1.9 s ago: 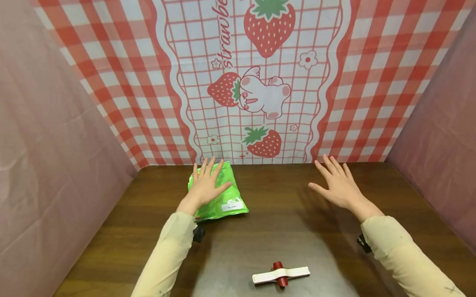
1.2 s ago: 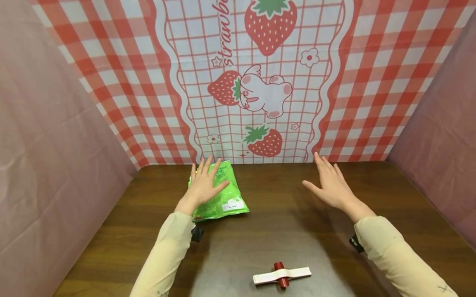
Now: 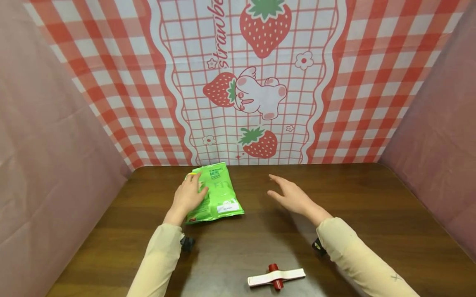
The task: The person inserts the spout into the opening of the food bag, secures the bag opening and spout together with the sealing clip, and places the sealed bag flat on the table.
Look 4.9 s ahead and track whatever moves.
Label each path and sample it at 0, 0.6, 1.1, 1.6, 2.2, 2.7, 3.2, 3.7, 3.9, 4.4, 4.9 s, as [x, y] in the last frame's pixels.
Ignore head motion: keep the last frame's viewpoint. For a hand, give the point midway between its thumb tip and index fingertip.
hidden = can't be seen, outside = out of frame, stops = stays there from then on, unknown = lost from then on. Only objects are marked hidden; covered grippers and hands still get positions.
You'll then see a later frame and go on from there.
green snack bag: [213, 193] [213, 193] [213, 193] [213, 193] [213, 194] [215, 193] [217, 194] [220, 193] [222, 193] [229, 195] [236, 196]
left hand: [209, 179] [201, 184] [199, 188] [198, 190] [199, 195] [202, 193] [204, 192] [207, 191] [209, 192] [215, 195] [221, 196]
right hand: [273, 183] [260, 187] [255, 190] [248, 197] [241, 198] [239, 200] [240, 202] [244, 203] [246, 203] [254, 205] [262, 206]

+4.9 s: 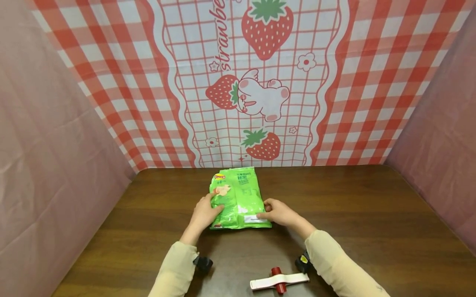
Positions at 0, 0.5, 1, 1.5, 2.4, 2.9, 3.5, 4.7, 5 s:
green snack bag: [239, 198] [246, 199] [252, 200] [259, 201] [270, 204] [277, 206] [287, 211] [300, 213] [301, 214]
left hand: [224, 198] [230, 200] [234, 200] [241, 203] [251, 207] [257, 210] [265, 213] [276, 216] [278, 217]
right hand: [265, 208] [273, 210] [279, 212] [286, 212] [298, 214] [305, 217] [313, 216] [326, 218] [327, 219]

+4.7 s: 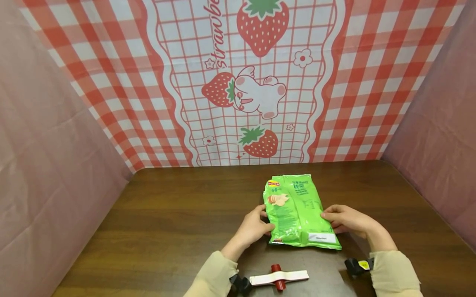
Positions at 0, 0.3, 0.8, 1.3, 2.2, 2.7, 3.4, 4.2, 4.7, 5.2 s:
left hand: [274, 214] [276, 215] [276, 214] [271, 211] [258, 218] [256, 223] [257, 231] [260, 243] [264, 253] [264, 265]
right hand: [324, 215] [325, 216] [328, 215] [334, 207] [323, 206] [319, 213] [314, 231] [310, 259] [303, 268] [304, 272]

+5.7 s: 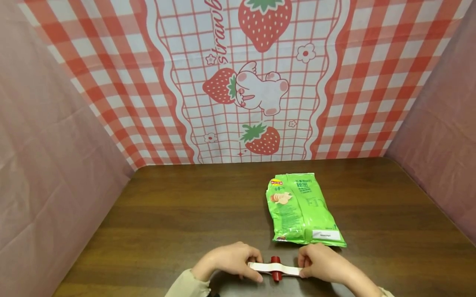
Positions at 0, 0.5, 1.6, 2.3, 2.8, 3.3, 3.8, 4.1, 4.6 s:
white sealing clip: [276, 268] [274, 269] [270, 271] [264, 262] [258, 249] [257, 241] [259, 239] stops
red plastic spout: [276, 267] [274, 268] [271, 266] [262, 256] [256, 244] [255, 234] stops
left hand: [265, 273] [263, 272] [258, 266] [259, 261] [256, 247] [255, 238] [255, 235] stops
right hand: [304, 272] [302, 274] [299, 278] [290, 263] [283, 248] [284, 237] [284, 232] stops

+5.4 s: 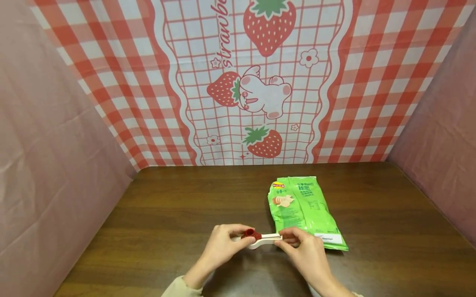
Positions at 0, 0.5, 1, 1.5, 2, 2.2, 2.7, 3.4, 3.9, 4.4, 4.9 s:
white sealing clip: [257, 242] [255, 241] [252, 243] [250, 244] [250, 246] [250, 246] [248, 250] [247, 256] stops
red plastic spout: [252, 235] [250, 234] [248, 234] [246, 235] [245, 237] [246, 237] [245, 241] [243, 245] [244, 245] [243, 244] [245, 239]
left hand: [259, 233] [257, 231] [255, 231] [253, 232] [253, 234] [253, 235] [251, 237] [250, 238] [251, 239] [251, 237] [253, 232]
right hand: [280, 237] [278, 240] [276, 244] [276, 247] [275, 249] [275, 250] [271, 254] [271, 266] [272, 270] [272, 270] [275, 260]

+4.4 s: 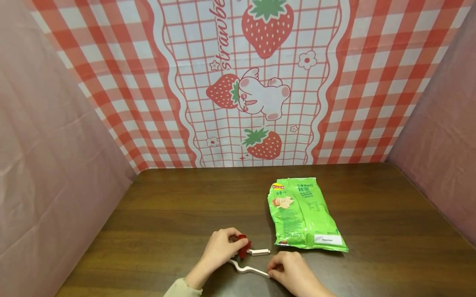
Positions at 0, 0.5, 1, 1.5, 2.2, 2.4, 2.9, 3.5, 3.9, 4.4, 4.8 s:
red plastic spout: [243, 246] [245, 240] [247, 234] [250, 229] [254, 222] [254, 220] [254, 217] [255, 211] [256, 208] [259, 206] [260, 207]
left hand: [250, 239] [252, 233] [254, 229] [257, 223] [260, 217] [260, 214] [260, 211] [261, 206] [262, 204] [264, 200] [266, 201]
right hand: [272, 272] [275, 262] [280, 243] [285, 225] [292, 213] [293, 209] [299, 201] [297, 194] [295, 189] [293, 185] [294, 182]

